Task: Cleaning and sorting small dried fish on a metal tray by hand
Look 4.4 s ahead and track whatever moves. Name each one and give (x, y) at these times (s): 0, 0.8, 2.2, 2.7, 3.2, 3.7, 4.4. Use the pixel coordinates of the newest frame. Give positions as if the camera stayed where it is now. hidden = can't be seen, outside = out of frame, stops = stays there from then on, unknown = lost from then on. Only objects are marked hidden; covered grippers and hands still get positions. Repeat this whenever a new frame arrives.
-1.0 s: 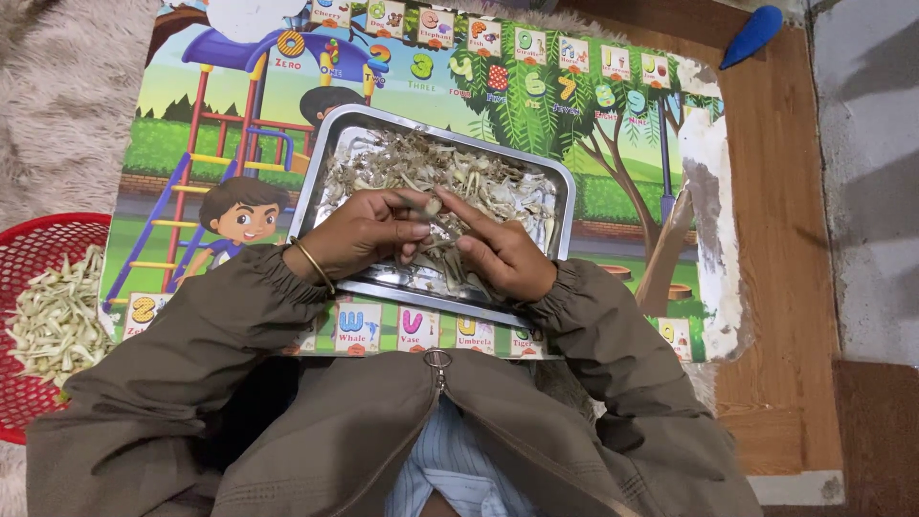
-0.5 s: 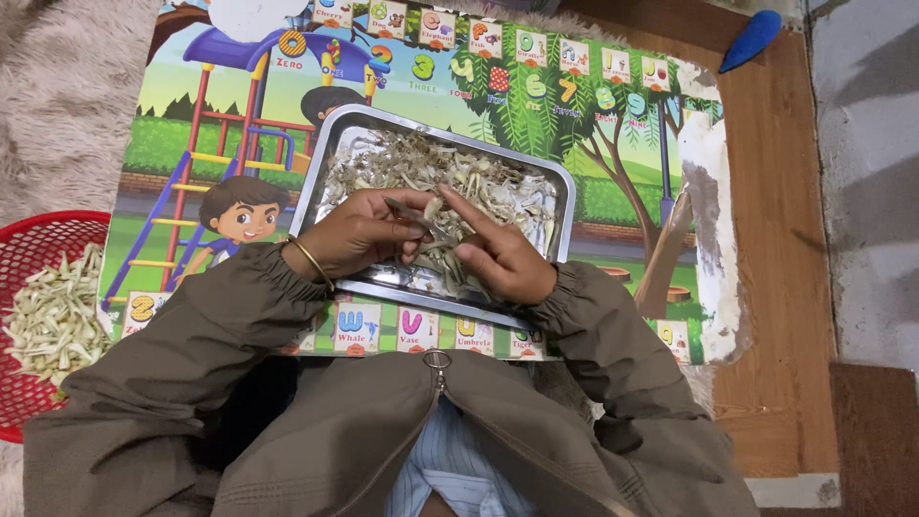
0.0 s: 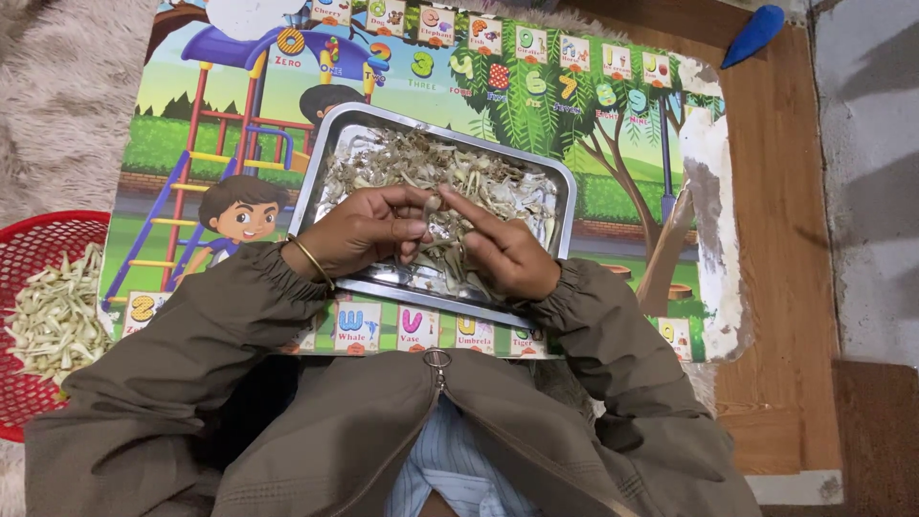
small metal knife: (448, 215) (446, 209) (448, 212) (450, 208) (447, 204) (448, 204) (446, 196)

